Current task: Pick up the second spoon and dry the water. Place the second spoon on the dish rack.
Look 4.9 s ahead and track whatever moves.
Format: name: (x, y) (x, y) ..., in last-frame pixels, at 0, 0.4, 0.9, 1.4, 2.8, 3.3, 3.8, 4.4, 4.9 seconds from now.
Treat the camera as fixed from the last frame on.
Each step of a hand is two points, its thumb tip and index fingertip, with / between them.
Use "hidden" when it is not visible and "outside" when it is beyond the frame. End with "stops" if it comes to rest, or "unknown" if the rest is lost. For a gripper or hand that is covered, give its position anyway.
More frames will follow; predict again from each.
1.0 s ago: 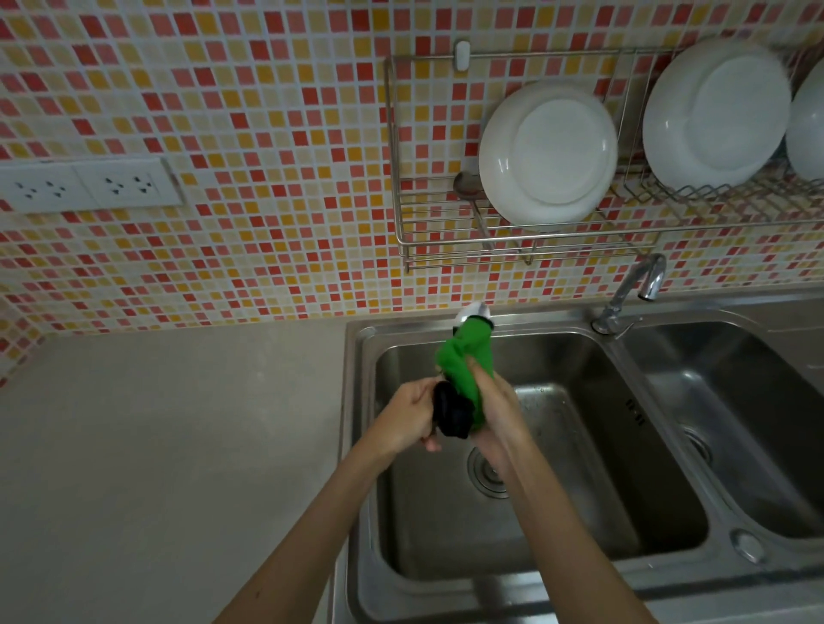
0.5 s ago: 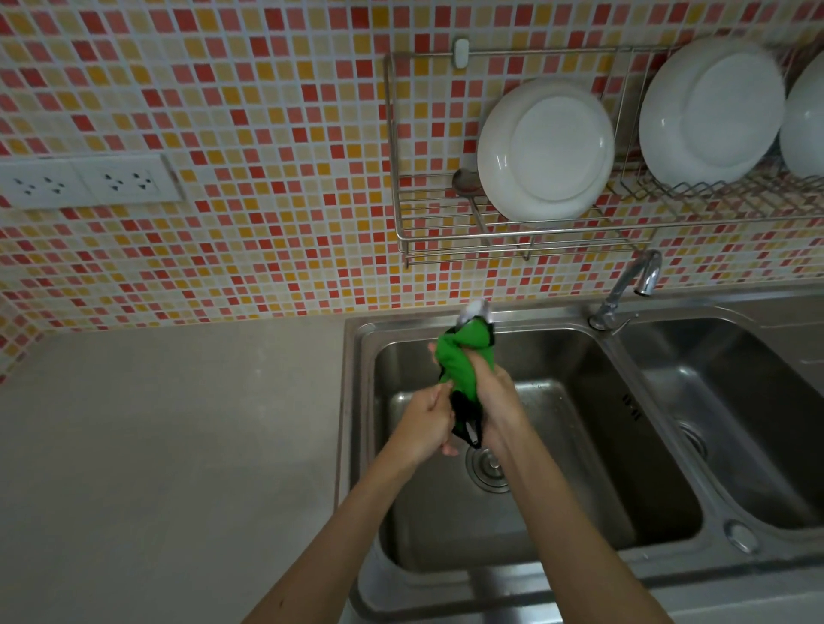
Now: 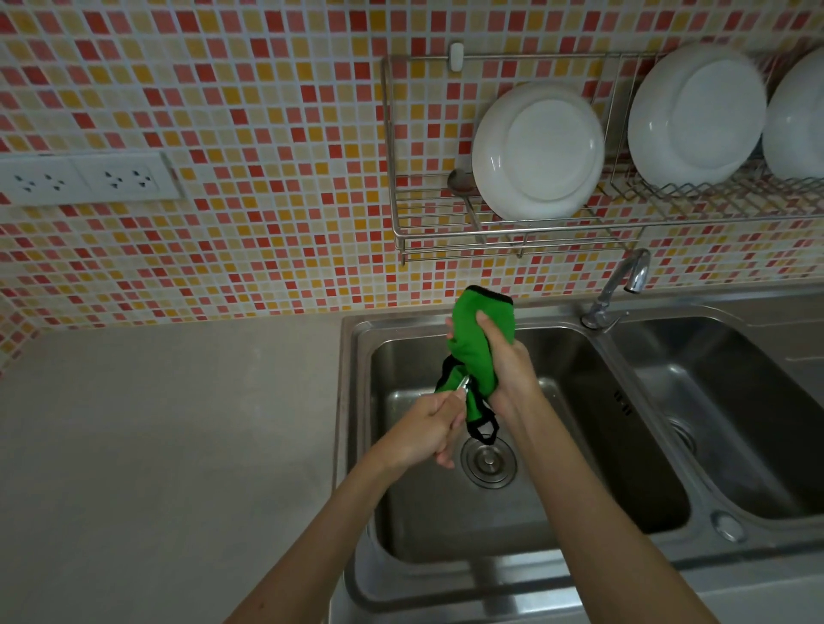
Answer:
metal spoon: (465, 382) (478, 353) (484, 331) (505, 327) (176, 279) (206, 360) (346, 182) (442, 196) (439, 201)
green cloth with black trim: (476, 354) (467, 368) (460, 381) (470, 395) (294, 484) (292, 539) (277, 538) stops
left hand: (466, 386)/(462, 422) (457, 395)/(454, 425) (444, 395)/(456, 423) (452, 419)/(458, 460) (167, 289)/(181, 298) (187, 371)/(207, 380) (334, 179)/(352, 201) (452, 208)/(441, 204) (466, 182)/(456, 196)
right hand: (474, 316)/(459, 325) (469, 332)/(448, 338) (461, 349)/(437, 354) (480, 345)/(458, 348) (236, 448)/(247, 480) (144, 569)/(206, 508) (416, 254)/(423, 242) (496, 229)/(489, 243) (483, 235)/(471, 220)

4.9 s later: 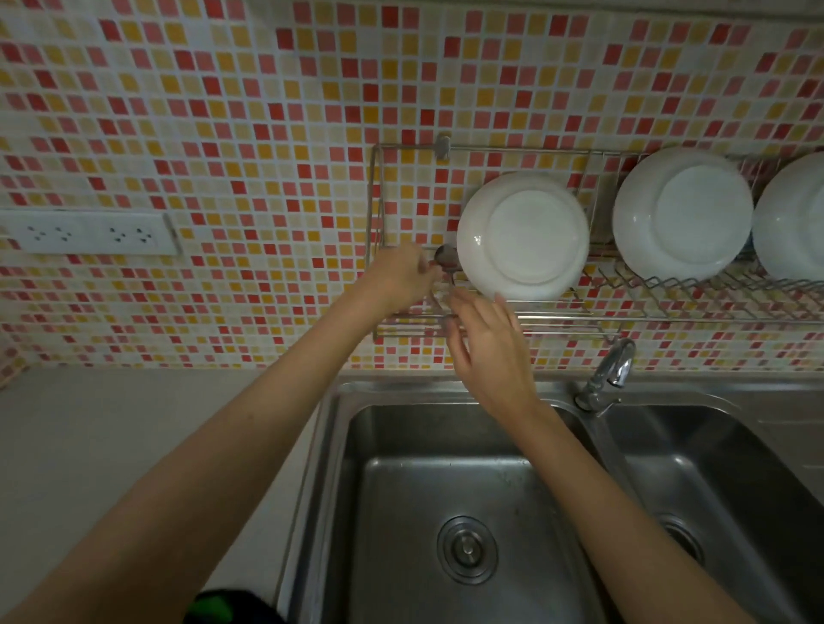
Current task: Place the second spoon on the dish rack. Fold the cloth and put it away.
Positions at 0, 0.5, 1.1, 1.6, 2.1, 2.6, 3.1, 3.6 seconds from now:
green cloth with black trim: (229, 610) (229, 610) (189, 583) (180, 601) (188, 606) (185, 576) (197, 609) (270, 603)
left hand: (441, 265)/(432, 277) (200, 579)/(193, 550) (79, 560)/(50, 570) (51, 561)/(80, 556) outside/(98, 608) outside/(79, 599) (40, 610)/(83, 583) outside
right hand: (453, 320)/(445, 302) (223, 581)/(238, 539) (207, 582)/(209, 587) (186, 570)/(236, 580) outside/(199, 617) outside/(187, 601) outside outside/(299, 580)

